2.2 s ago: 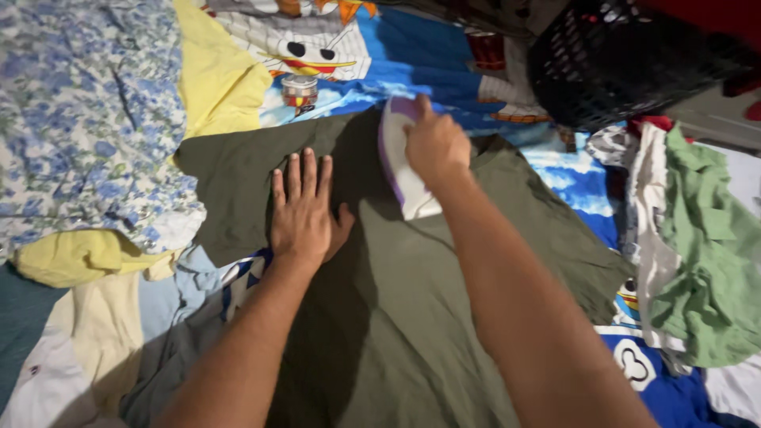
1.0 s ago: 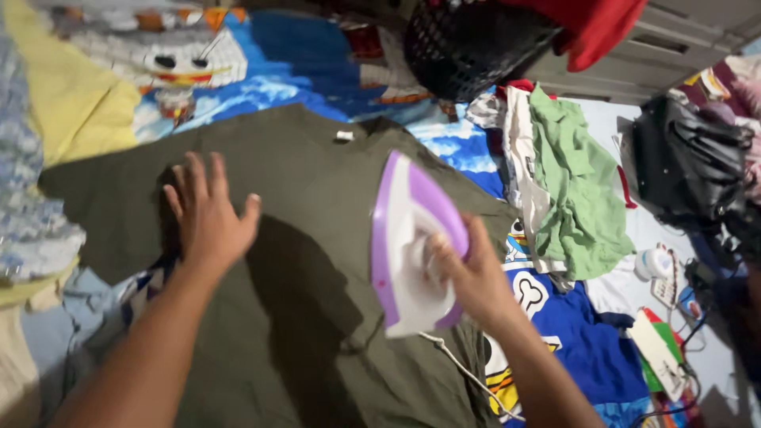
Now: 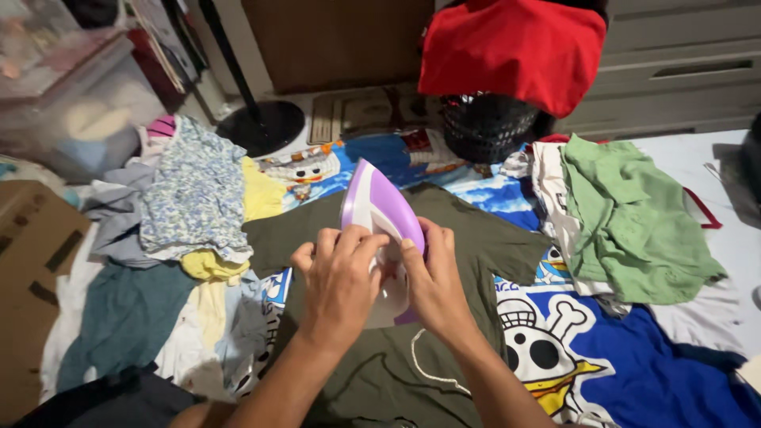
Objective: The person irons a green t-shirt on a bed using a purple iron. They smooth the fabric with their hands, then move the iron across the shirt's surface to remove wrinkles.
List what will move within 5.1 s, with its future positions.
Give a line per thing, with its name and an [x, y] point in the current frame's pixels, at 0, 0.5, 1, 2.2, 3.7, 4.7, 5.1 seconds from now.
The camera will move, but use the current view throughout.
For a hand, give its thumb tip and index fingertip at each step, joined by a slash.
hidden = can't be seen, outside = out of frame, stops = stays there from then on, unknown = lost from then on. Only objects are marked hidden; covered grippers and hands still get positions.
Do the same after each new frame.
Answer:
purple and white iron: [383, 238] [384, 244] [386, 265] [407, 274] [452, 254] [453, 237] [435, 316]
left hand: [380, 270]/[385, 240] [381, 274]/[386, 247] [384, 286]/[378, 266] [313, 283]/[295, 253] [398, 206]/[399, 202] [399, 251]/[394, 223] [381, 240]/[377, 218]
right hand: [410, 243]/[413, 223] [409, 246]/[411, 227] [398, 265]/[412, 249] [401, 253]/[411, 232] [482, 198]/[479, 199] [455, 221]/[467, 201] [443, 309]/[452, 290]

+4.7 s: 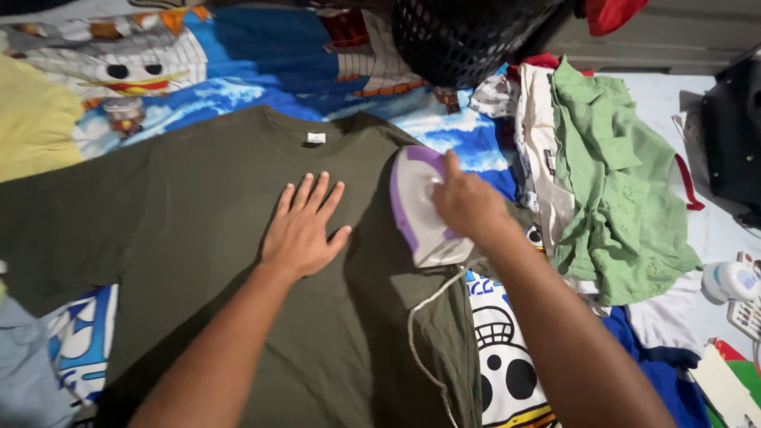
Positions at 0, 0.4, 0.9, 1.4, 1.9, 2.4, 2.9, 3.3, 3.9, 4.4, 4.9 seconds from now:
purple and white iron: [426, 207] [401, 335] [428, 224] [459, 279] [480, 268] stops
left hand: [346, 230]/[337, 184] [316, 210]/[307, 171] [306, 206]/[303, 175] [296, 204]/[304, 180] [364, 150]/[386, 134] [398, 116]/[397, 115] [387, 107]/[388, 100] [381, 102]/[386, 103] [370, 96]/[369, 97] [372, 107]/[377, 108] [371, 108]/[383, 105]
right hand: [434, 187]/[452, 154] [419, 333]/[432, 303] [443, 253]/[467, 223] [451, 322]/[463, 285] [487, 178]/[486, 167] [484, 175]/[487, 186] [478, 153]/[480, 155] [483, 145]/[484, 149] [477, 147]/[487, 151] [535, 201]/[544, 199] [474, 172]/[480, 165]

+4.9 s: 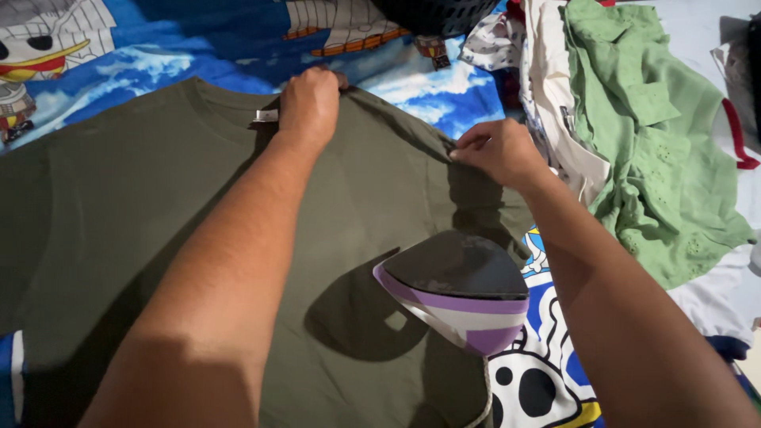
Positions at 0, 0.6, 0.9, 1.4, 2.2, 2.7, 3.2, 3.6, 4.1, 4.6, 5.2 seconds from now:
left hand: [328, 86]/[343, 80] [319, 66]/[326, 70] [345, 75]/[344, 68] [390, 132]/[408, 112] [395, 134]/[391, 81] [301, 243]/[291, 186] stops
right hand: [458, 156]/[465, 146] [476, 139]/[480, 143] [475, 143]/[484, 127] [480, 146]/[449, 126] [478, 149]/[447, 125] [500, 163]/[488, 134] [506, 224]/[507, 227] [519, 226]/[524, 212] [537, 196]/[541, 194] [545, 204]/[550, 197] [538, 211]/[539, 219]

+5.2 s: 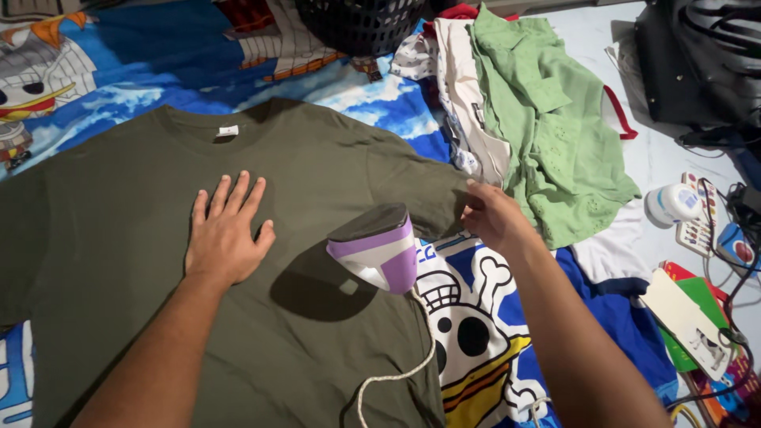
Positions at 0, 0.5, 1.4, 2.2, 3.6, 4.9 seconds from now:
purple and white iron: [377, 247] [377, 247] [377, 247] [377, 247] [367, 212] [361, 180]
left hand: [268, 225]/[259, 178] [269, 224]/[260, 179] [269, 222]/[260, 176] [270, 224]/[260, 178] [264, 218]/[242, 179] [255, 216]/[235, 177]
right hand: [470, 181]/[473, 189] [473, 168]/[485, 173] [460, 171]/[472, 178] [422, 147]/[424, 145] [373, 231]/[393, 212] [350, 145]/[376, 161]

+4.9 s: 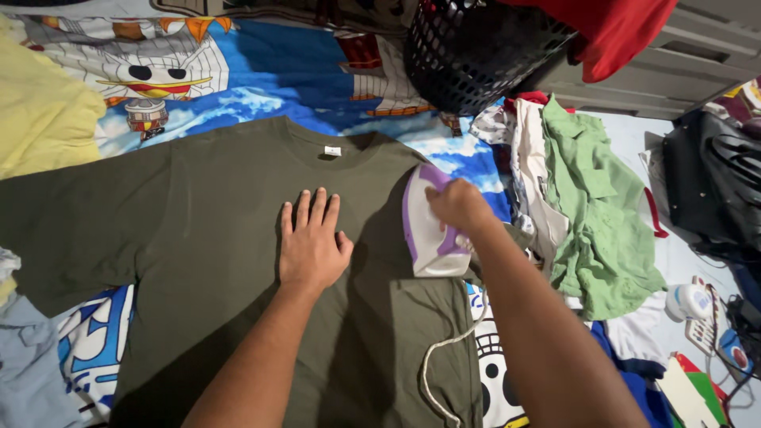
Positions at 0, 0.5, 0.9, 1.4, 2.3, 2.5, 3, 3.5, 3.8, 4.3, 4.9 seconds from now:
purple and white iron: [433, 224] [441, 229] [441, 223] [428, 212] [411, 201] [436, 208] [384, 209] [388, 166] [379, 184] [363, 158] [328, 155]
left hand: [340, 235]/[332, 195] [345, 231]/[336, 205] [371, 208]/[368, 161] [372, 201]/[358, 153] [273, 262]/[261, 212] stops
right hand: [428, 190]/[442, 209] [432, 195]/[454, 204] [431, 202]/[453, 188] [414, 183]/[440, 182] [403, 172]/[426, 187] [430, 174]/[448, 199] [369, 177]/[389, 196] [372, 135]/[387, 150] [365, 162]/[390, 164] [333, 136]/[359, 128] [301, 132]/[332, 118]

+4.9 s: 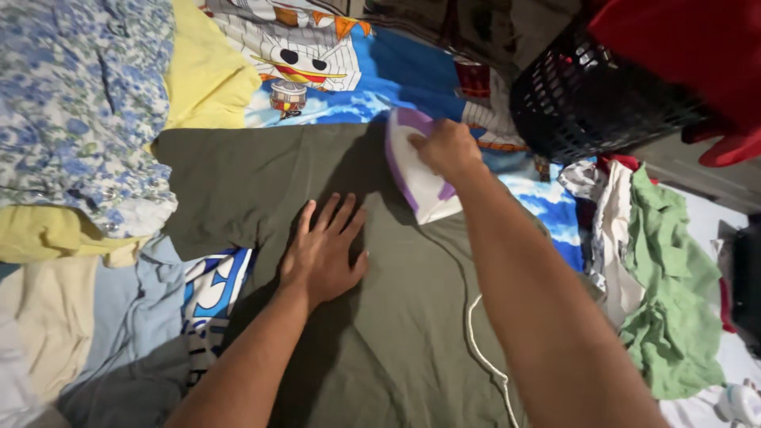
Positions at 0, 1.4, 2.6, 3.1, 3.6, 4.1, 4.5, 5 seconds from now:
purple and white iron: [420, 165] [512, 294] [510, 243] [471, 373] [460, 369] [473, 415] [449, 397] [446, 315]
olive green t-shirt: [386, 303] [386, 303] [386, 303] [386, 303] [386, 303] [389, 337] [378, 340] [361, 325]
left hand: [362, 254]/[359, 206] [451, 205]/[471, 178] [417, 303]/[423, 249] [393, 327]/[399, 274] [226, 427]/[173, 373] outside outside [209, 403]/[188, 365]
right hand: [408, 140]/[435, 132] [514, 264]/[532, 281] [506, 213]/[522, 234] [467, 349]/[492, 339] [453, 353]/[475, 325] [470, 408]/[488, 370] [441, 382]/[458, 346] [445, 311]/[465, 280]

